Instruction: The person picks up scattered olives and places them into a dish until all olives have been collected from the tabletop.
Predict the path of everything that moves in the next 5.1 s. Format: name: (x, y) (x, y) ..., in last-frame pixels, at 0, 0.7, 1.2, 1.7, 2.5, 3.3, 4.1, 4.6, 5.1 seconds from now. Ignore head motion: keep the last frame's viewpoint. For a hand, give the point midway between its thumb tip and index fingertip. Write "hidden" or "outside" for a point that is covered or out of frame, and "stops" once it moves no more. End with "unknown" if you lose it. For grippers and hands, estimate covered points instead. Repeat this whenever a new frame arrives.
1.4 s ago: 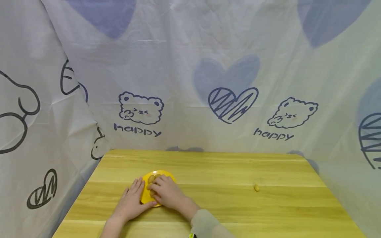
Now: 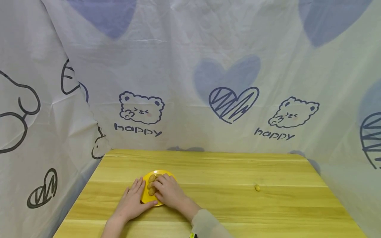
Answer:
right hand: (154, 186) (167, 184) (178, 181) (192, 176) (217, 172) (242, 172) (251, 179) stops

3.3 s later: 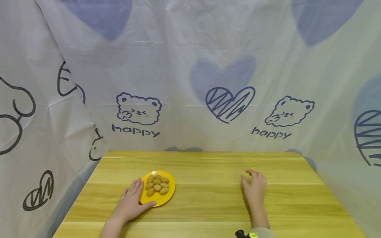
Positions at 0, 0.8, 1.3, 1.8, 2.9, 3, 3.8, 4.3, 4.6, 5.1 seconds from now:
yellow-green olive: (255, 187) (255, 187) (255, 186) (254, 184) (238, 178) (236, 178) (217, 179) (206, 182) (199, 184) (189, 188)
right hand: (240, 171) (249, 178) (250, 181) (247, 180) (232, 174) (230, 173) (213, 175) (202, 178) (195, 181) (186, 185)

